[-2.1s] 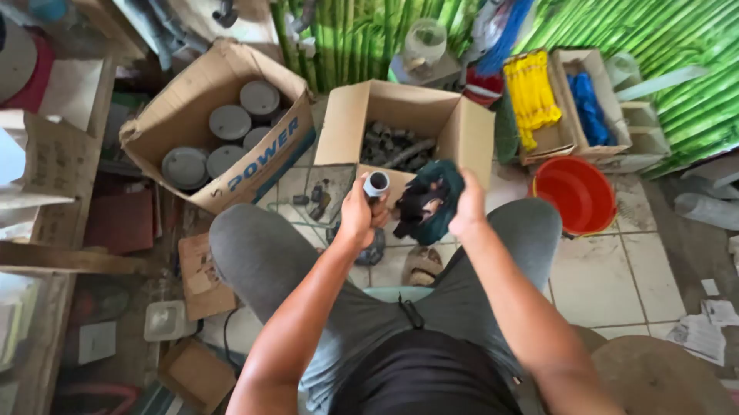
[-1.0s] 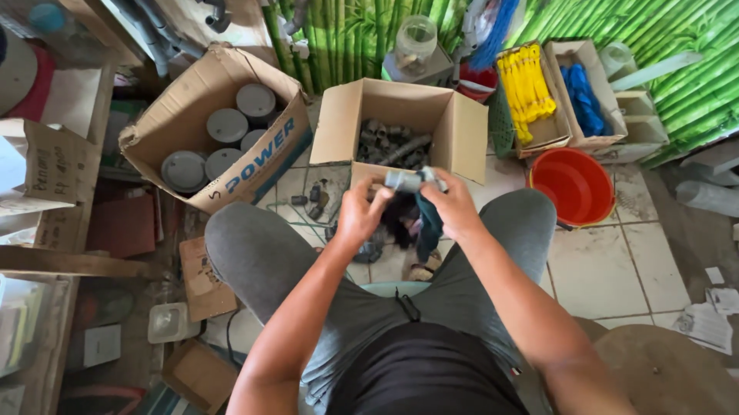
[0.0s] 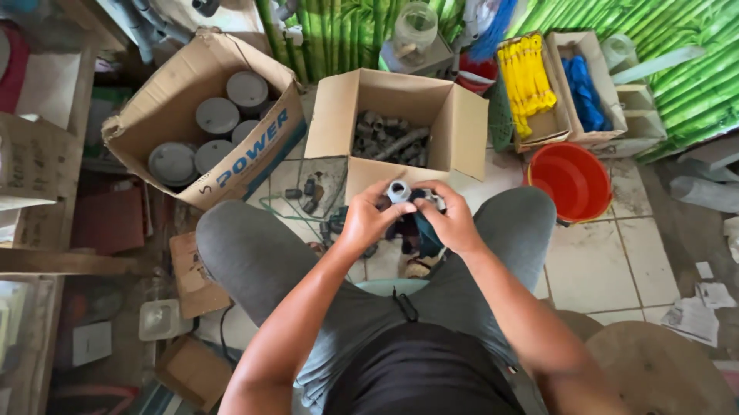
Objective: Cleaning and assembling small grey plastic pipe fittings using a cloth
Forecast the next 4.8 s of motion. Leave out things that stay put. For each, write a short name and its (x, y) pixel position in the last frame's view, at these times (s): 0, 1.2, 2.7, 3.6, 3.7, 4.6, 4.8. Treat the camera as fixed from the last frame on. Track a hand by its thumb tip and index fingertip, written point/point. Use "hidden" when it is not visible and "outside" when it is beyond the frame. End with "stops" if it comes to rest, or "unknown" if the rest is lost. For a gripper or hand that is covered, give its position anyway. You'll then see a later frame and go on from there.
dark teal patterned cloth: (419, 227) (438, 193) (419, 175) (427, 180) (428, 182) (406, 171) (411, 175)
small grey pipe fitting: (400, 193) (396, 199) (402, 199) (386, 187) (384, 185) (387, 183) (390, 180)
left hand: (417, 206)/(404, 178) (410, 211)/(395, 194) (417, 213)/(397, 197) (404, 199)/(386, 187) (400, 197)/(380, 187) (403, 190)/(386, 181) (403, 189)/(384, 181)
right hand: (415, 200)/(410, 183) (434, 189)/(427, 163) (441, 157)/(436, 140) (452, 155)/(456, 164) (454, 150)/(456, 163) (404, 179)/(402, 168) (413, 168)/(420, 163)

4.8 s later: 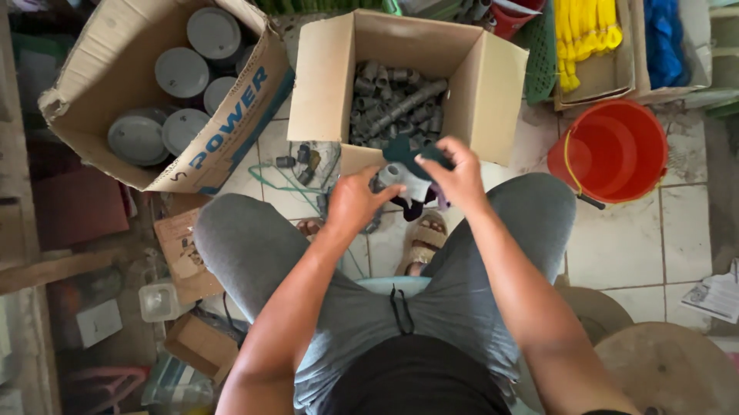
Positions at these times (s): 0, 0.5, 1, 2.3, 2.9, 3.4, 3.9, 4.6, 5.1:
dark teal patterned cloth: (415, 171) (434, 169) (415, 178) (435, 163) (433, 169) (433, 173) (423, 181) (418, 188) (417, 201)
left hand: (404, 192)/(382, 175) (405, 194)/(383, 177) (403, 190)/(381, 173) (408, 194)/(385, 174) (406, 193)/(385, 174) (406, 196)/(385, 174) (403, 198)/(387, 179) (398, 202)/(381, 191) (400, 202)/(386, 187)
right hand: (418, 162)/(427, 155) (476, 113)/(459, 142) (413, 185)/(414, 153) (447, 147)/(453, 126) (444, 159)/(442, 138) (459, 138)/(455, 160) (405, 190)/(405, 178) (395, 206)/(394, 188) (399, 194)/(401, 185)

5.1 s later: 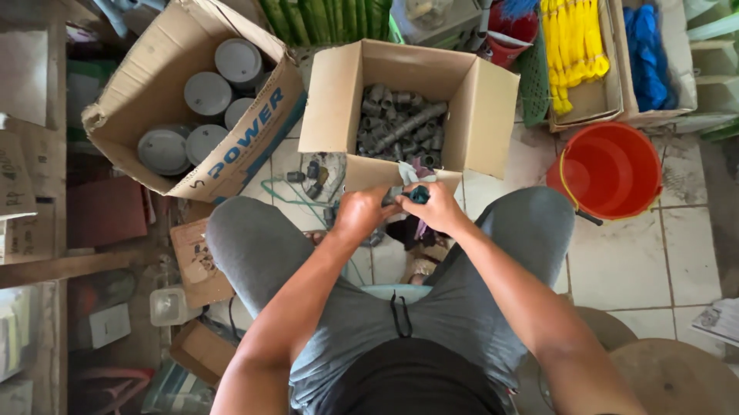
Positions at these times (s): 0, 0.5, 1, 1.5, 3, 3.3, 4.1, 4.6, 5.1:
dark teal patterned cloth: (416, 207) (422, 203) (421, 213) (418, 223) (452, 210) (448, 215) (437, 225) stops
small grey pipe fitting: (393, 195) (394, 183) (399, 188) (405, 181) (429, 175) (425, 187) (414, 195) stops
left hand: (400, 209)/(387, 195) (382, 176)/(382, 179) (385, 184)/(389, 186) (406, 192)/(402, 168) (397, 192)/(393, 187) (401, 194)/(399, 189) (405, 196)/(404, 189) (407, 198)/(404, 191) (409, 203)/(404, 183)
right hand: (399, 201)/(401, 193) (404, 196)/(405, 194) (402, 199)/(407, 193) (421, 176)/(425, 191) (437, 183)/(447, 175) (433, 193)/(441, 184) (422, 202)/(427, 197) stops

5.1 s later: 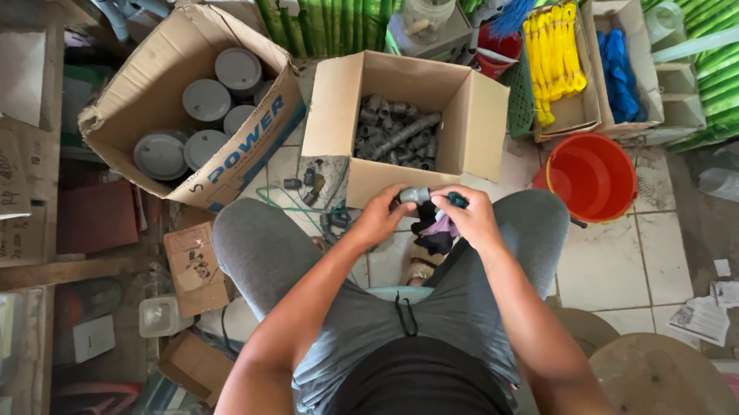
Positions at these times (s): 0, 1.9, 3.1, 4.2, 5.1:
dark teal patterned cloth: (439, 226) (443, 215) (461, 119) (415, 133) (420, 197)
small grey pipe fitting: (413, 196) (403, 218) hidden hidden hidden
thin blue-green string: hidden hidden (383, 123) (359, 153) (400, 137)
open plain cardboard box of grey fittings: (402, 123) (402, 123) (402, 123) (417, 143) (400, 124)
left hand: (413, 203)/(407, 184) (524, 214)/(520, 186) (375, 157)/(387, 165) (358, 180)/(368, 186) (387, 165)/(397, 176)
right hand: (428, 198)/(431, 193) (428, 217)/(429, 210) (461, 88)/(458, 80) (372, 138)/(374, 144) (407, 178)/(419, 152)

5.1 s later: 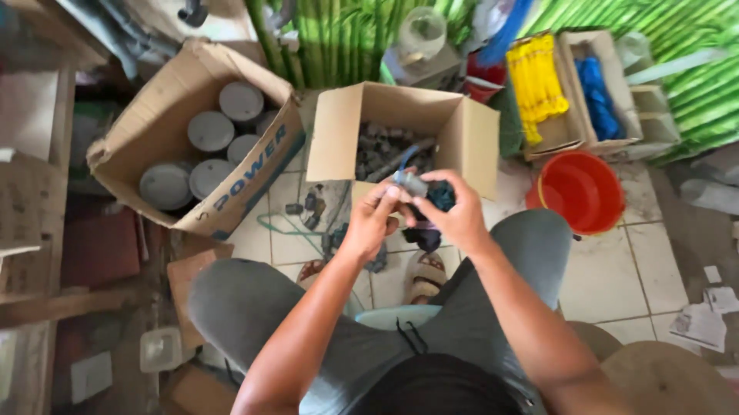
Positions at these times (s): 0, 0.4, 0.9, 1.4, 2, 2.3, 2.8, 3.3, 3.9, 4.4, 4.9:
dark teal patterned cloth: (430, 214) (470, 181) (399, 192) (444, 202) (436, 206) (436, 201) (436, 224) (418, 212) (457, 214) (452, 227) (453, 254)
small grey pipe fitting: (412, 184) (404, 189) (385, 194) (445, 185) (430, 188) (415, 189) (416, 215) (414, 209) (411, 201) (420, 214) (424, 219)
thin blue-green string: (406, 159) (382, 162) (372, 165) (372, 167) hidden hidden hidden hidden hidden hidden hidden
left hand: (395, 187)/(406, 196) (385, 187)/(396, 191) (381, 193)/(388, 195) (372, 196)/(381, 211) (371, 197)/(361, 176) (400, 195)/(413, 211) (430, 217)/(419, 210) (397, 205)/(404, 232) (394, 195)/(401, 221) (406, 203)/(407, 227) (420, 222)/(411, 224)
right hand: (415, 198)/(425, 172) (475, 179)/(495, 142) (418, 193)/(413, 169) (471, 169)/(447, 171) (457, 183)/(443, 185) (450, 188)/(440, 194) (443, 188)/(434, 198) (425, 216)/(422, 194) (440, 197)/(457, 181) (432, 238)/(435, 229) (452, 228)/(446, 235)

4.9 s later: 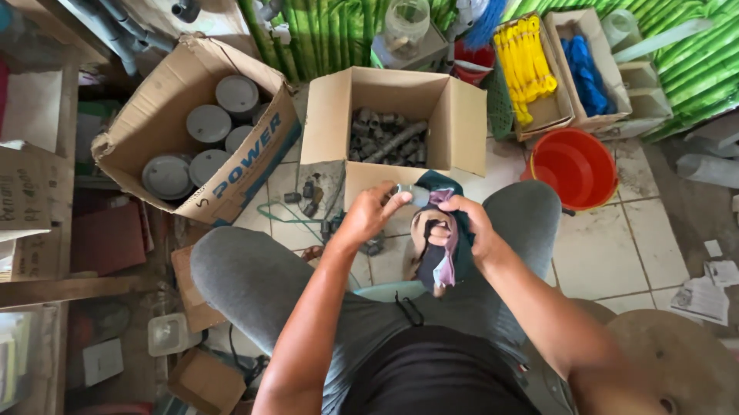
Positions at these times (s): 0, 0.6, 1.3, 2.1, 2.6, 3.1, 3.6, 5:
dark teal patterned cloth: (442, 228) (437, 212) (442, 210) (443, 225) (451, 229) (429, 198) (436, 215) (452, 211)
small grey pipe fitting: (413, 195) (410, 192) (412, 196) (423, 182) (396, 176) (401, 183) (413, 183) (402, 186)
left hand: (409, 196)/(401, 200) (413, 199)/(407, 188) (418, 201)/(410, 188) (420, 205)/(411, 185) (391, 180)/(392, 180) (407, 191)/(407, 185) (421, 196)/(414, 185) (393, 179)/(399, 207)
right hand: (441, 203)/(435, 210) (422, 209)/(427, 216) (418, 205)/(429, 201) (435, 179)/(434, 200) (448, 192)/(452, 199) (406, 200)/(417, 193) (430, 181)/(431, 180) (445, 190)/(454, 178)

